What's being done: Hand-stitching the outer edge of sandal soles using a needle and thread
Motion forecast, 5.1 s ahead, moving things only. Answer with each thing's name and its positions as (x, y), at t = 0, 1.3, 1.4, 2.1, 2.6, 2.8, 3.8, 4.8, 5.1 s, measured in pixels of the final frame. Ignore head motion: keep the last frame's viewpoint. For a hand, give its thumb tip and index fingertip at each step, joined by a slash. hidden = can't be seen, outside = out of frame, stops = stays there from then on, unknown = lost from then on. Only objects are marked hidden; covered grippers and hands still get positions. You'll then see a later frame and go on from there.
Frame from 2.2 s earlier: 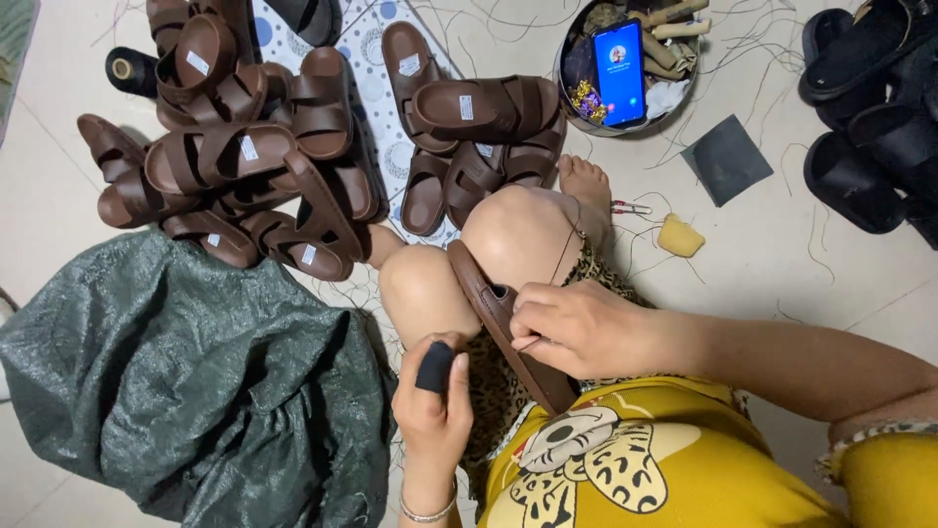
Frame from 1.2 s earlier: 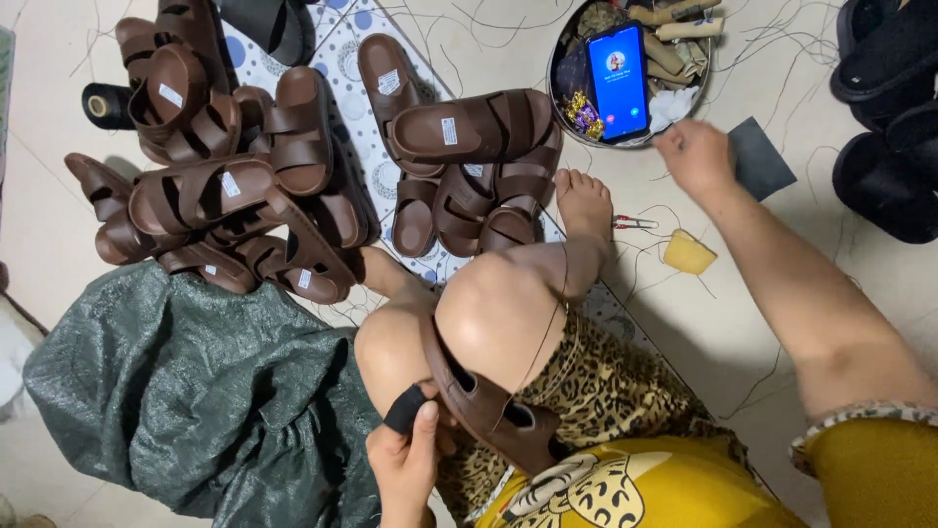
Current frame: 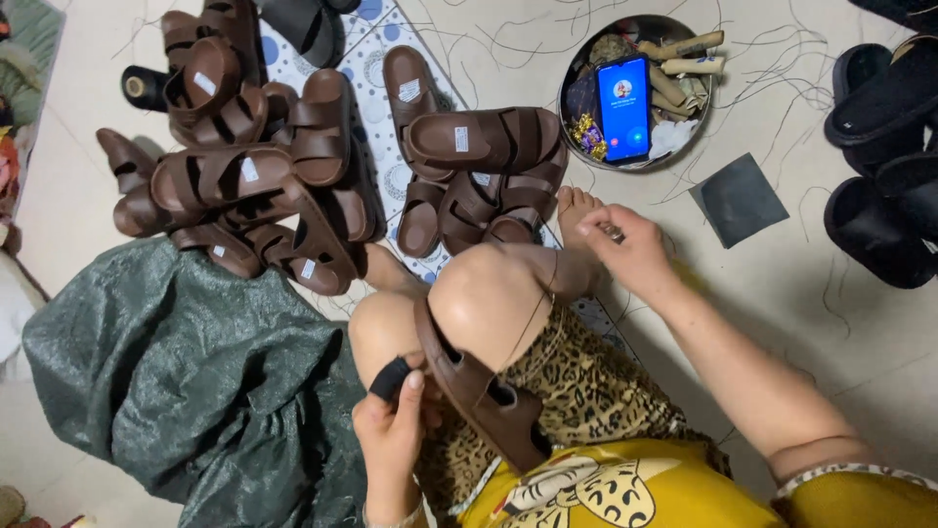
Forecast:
metal stitching awl: (613, 232) (512, 417) (515, 411) (517, 405) (504, 405) (501, 421) (500, 408) (522, 422) (506, 400)
brown two-strap sandal: (481, 389) (480, 419) (481, 422) (480, 426) (479, 426) (479, 422) (481, 419) (476, 440) (476, 440)
dark stitching thread: (539, 305) (530, 342) (533, 342) (537, 337) (536, 335) (537, 336) (539, 328) (530, 349) (533, 345)
left hand: (416, 375)/(420, 358) (434, 419)/(437, 400) (435, 421)/(438, 403) (433, 414)/(435, 398) (430, 410)/(432, 393) (428, 409)/(430, 392) (409, 407)/(416, 389) (409, 410)/(417, 391) (418, 411)/(426, 393)
right hand: (586, 234)/(584, 227) (483, 425)/(483, 422) (489, 427)/(489, 425) (490, 427)/(500, 428) (474, 435)/(479, 422) (473, 455)/(477, 445) (471, 440)/(475, 431) (546, 432)/(545, 427) (529, 392)/(533, 387)

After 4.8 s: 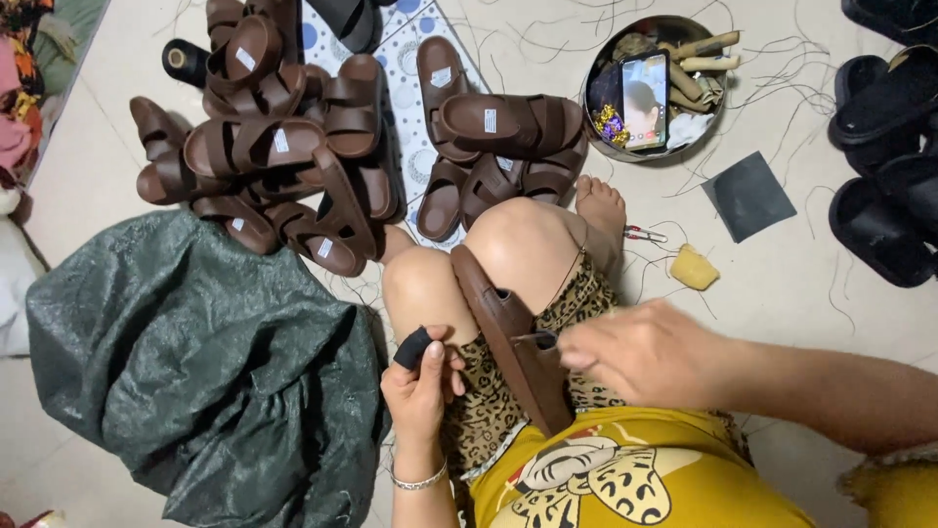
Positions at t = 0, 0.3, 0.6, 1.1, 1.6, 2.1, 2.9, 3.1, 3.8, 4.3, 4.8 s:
metal stitching awl: (554, 348) (538, 328) (539, 344) (701, 222) (596, 318) (583, 320) (561, 323) (564, 322) (541, 322) (650, 310) (598, 331)
dark stitching thread: (564, 282) (567, 280) (571, 278) (562, 270) (554, 261) (563, 267) (569, 280) (569, 280) (586, 272) (548, 335) (446, 337)
left hand: (436, 345)/(445, 330) (445, 348)/(453, 333) (447, 351)/(455, 336) (345, 357)/(348, 354) (519, 397)/(504, 428) (519, 370)/(497, 396) (511, 372)/(468, 288) (517, 367)/(475, 279) (483, 356)/(473, 338) (459, 354)/(444, 322) (538, 354)/(534, 363)
right hand: (578, 358)/(577, 354) (562, 322)/(567, 314) (540, 323)/(543, 321) (775, 127)/(768, 139) (565, 323)/(542, 277) (547, 312)/(555, 347) (582, 351)/(532, 334) (587, 354)/(529, 327) (543, 340)/(519, 302) (666, 319)/(615, 292) (560, 318)/(558, 331)

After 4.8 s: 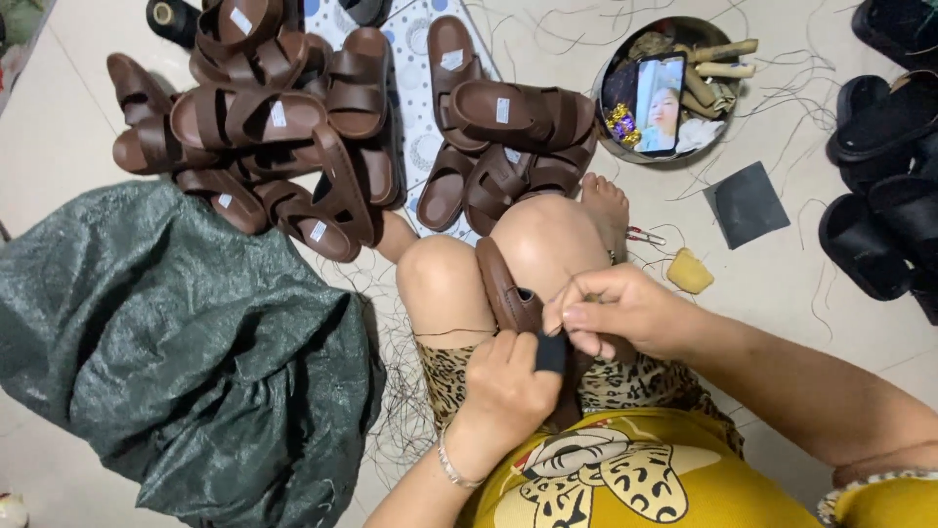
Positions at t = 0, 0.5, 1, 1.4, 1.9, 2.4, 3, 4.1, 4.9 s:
metal stitching awl: (606, 329) (555, 348) (565, 355) (573, 360) (582, 337) (591, 313) hidden (538, 331) (627, 292)
brown two-strap sandal: (520, 315) (520, 315) (520, 315) (520, 315) (520, 315) (526, 325) (519, 326) (551, 343) (557, 315)
dark stitching thread: (451, 331) (464, 338) (528, 295) (583, 258) (529, 268) (586, 262) hidden (605, 263) (485, 334)
left hand: (547, 352)/(544, 362) (550, 469)/(538, 476) (479, 365)/(485, 362) (490, 324)/(493, 305) (322, 230)/(346, 236) (521, 361)/(489, 273) (526, 353)/(490, 272) (507, 391)/(523, 353) (401, 345)/(369, 310)
right hand: (572, 316)/(568, 329) (572, 334)/(567, 357) (740, 111)/(729, 114) (589, 373)/(576, 344) (577, 315)/(582, 340) (602, 346)/(544, 325) (562, 337)/(541, 314) (565, 336)/(541, 309) (597, 312)/(612, 321)

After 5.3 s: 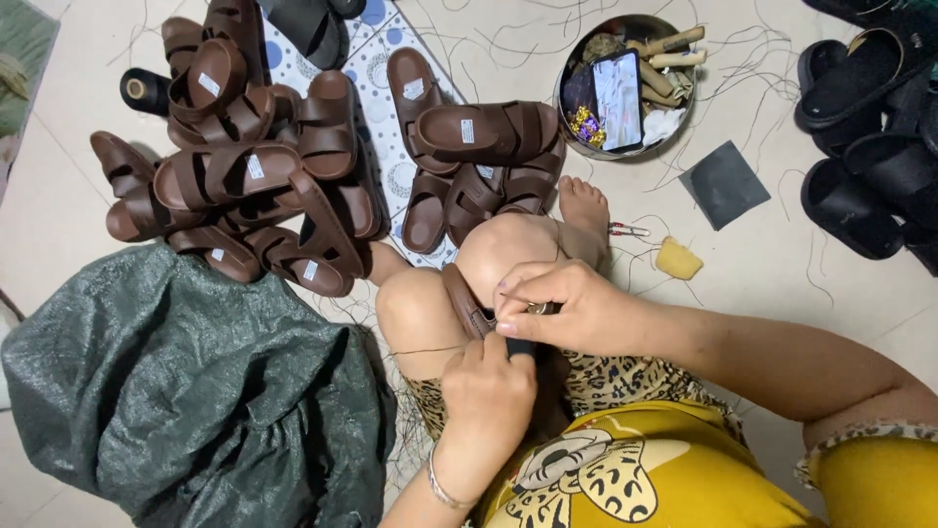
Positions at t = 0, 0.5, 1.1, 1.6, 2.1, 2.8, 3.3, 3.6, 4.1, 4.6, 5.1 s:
metal stitching awl: (539, 308) (529, 312) (522, 323) hidden hidden hidden (570, 354) (590, 357) (578, 356) (605, 342) (593, 310)
dark stitching thread: (432, 349) (436, 350) (437, 354) (439, 356) (433, 359) (432, 338) (431, 324) (425, 322) (425, 325) (397, 355) (553, 315)
left hand: (517, 356)/(514, 359) (525, 391)/(512, 399) (525, 393)/(523, 389) (528, 404)/(508, 421) (433, 413)/(454, 406) (446, 343)/(466, 320) (349, 279)/(373, 263) (318, 270)/(348, 259) (300, 280)/(329, 268) (254, 356)/(284, 361) (504, 416)/(476, 445)
right hand: (508, 331)/(506, 328) (509, 336)/(505, 342) (504, 354)/(504, 360) (506, 356)/(497, 369) (491, 354)/(493, 355) (558, 352)/(541, 328) (555, 376)/(534, 345) (560, 370)/(558, 375) (565, 361)/(565, 355) (568, 370)/(575, 371) (567, 323)/(556, 332)

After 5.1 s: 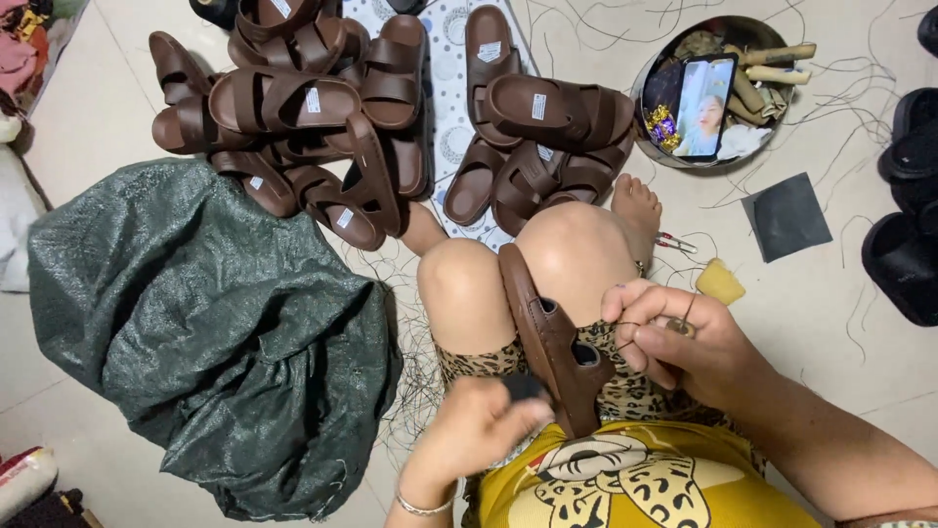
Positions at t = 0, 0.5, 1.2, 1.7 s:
metal stitching awl: (674, 327) (619, 319) (601, 324) (588, 328)
dark stitching thread: (623, 323) (590, 320) (610, 293) hidden
left hand: (547, 412)/(511, 433) (541, 379)/(522, 395) (503, 374)/(486, 312) (543, 388)/(514, 291)
right hand: (644, 334)/(626, 341) (617, 290)/(611, 294) (615, 342)/(576, 323) (615, 360)/(565, 344)

